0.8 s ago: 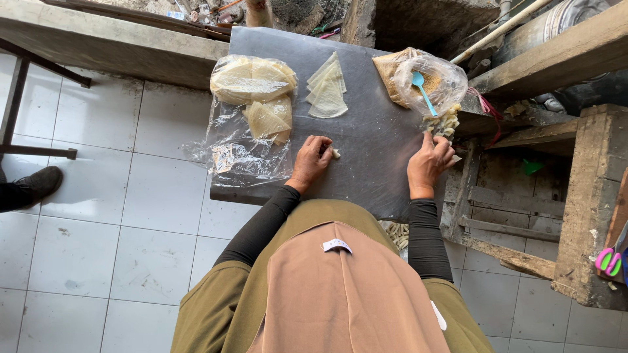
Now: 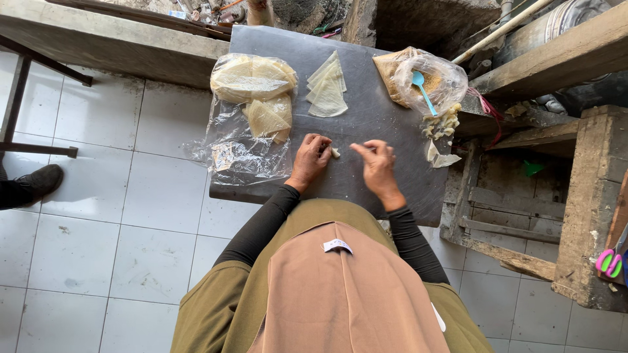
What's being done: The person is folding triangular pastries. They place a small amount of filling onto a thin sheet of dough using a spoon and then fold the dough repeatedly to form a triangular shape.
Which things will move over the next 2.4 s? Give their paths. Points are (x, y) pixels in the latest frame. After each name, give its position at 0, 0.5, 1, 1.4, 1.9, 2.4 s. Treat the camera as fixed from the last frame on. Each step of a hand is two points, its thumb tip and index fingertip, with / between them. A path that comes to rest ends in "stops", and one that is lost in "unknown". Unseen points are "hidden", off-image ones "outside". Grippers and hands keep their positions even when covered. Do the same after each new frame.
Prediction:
right hand: (366, 157)/(354, 148) (353, 157)/(336, 147) (346, 157)/(346, 143) (334, 158)/(337, 145) (342, 155)/(335, 142) (339, 149)/(347, 129)

